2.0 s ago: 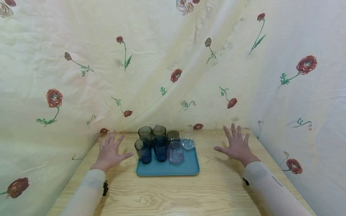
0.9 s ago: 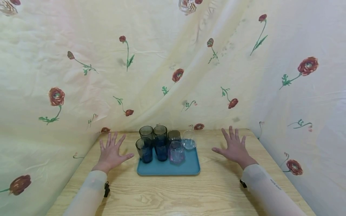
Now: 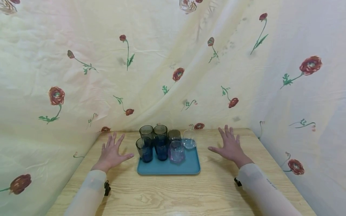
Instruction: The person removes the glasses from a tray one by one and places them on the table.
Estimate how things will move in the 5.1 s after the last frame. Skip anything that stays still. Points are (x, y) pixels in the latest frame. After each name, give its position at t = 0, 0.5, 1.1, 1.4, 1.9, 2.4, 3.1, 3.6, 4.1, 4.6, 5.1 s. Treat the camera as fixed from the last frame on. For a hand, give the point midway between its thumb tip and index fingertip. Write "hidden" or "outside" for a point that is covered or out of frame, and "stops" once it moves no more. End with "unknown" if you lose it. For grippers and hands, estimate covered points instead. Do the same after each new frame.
clear glass: (189, 140) (189, 140) (189, 140) (189, 140) (189, 140) (189, 139) (189, 138) (191, 136) (199, 132) (205, 134) (207, 136)
left hand: (134, 144) (135, 147) (138, 154) (140, 157) (145, 163) (148, 166) stops
right hand: (220, 138) (213, 137) (205, 137) (203, 136) (198, 135) (195, 136) (196, 136) (197, 133) (206, 130) (212, 131) (214, 133)

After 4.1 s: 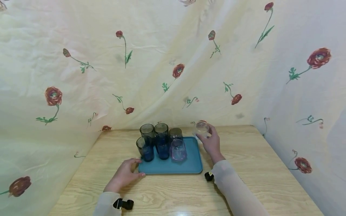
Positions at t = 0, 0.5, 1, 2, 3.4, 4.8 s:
clear glass: (201, 131) (207, 132) (209, 135) stops
right hand: (208, 129) (214, 129) (217, 131) (217, 131) (218, 132) (199, 136)

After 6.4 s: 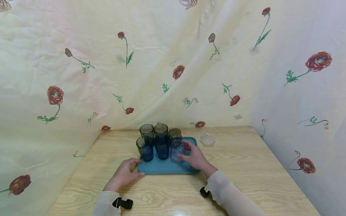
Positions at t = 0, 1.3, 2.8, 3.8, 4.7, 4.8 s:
pink glass: (178, 151) (195, 135) (207, 146) (211, 149) stops
right hand: (185, 148) (204, 133) (214, 144) (219, 146) stops

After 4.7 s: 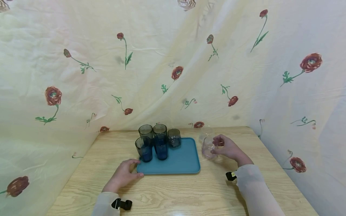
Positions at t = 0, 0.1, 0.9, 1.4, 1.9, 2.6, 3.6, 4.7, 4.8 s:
short smoky gray glass: (174, 138) (174, 138) (174, 138) (174, 138) (174, 138) (174, 138) (178, 134) (204, 126) (207, 126)
right hand: (218, 145) (218, 145) (211, 132) (193, 129) (185, 130) (180, 134) (183, 131) (211, 124) (215, 123)

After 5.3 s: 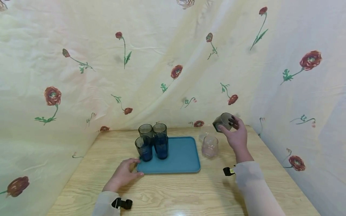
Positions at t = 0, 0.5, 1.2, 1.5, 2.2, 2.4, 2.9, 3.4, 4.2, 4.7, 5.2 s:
short smoky gray glass: (223, 122) (226, 128) (224, 135) stops
right hand: (232, 120) (234, 125) (232, 132) stops

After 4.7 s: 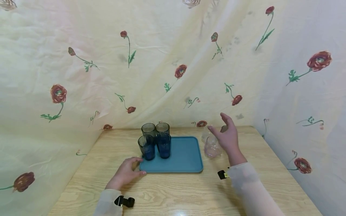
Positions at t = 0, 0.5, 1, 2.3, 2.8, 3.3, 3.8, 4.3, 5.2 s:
dark blue glass mug: (164, 146) (164, 146) (164, 146) (164, 147) (164, 147) (164, 147) (166, 145) (178, 145) (206, 153)
right hand: (221, 119) (202, 123) (184, 129) (172, 145) (171, 146) (171, 146) (173, 145) (183, 145) (211, 154)

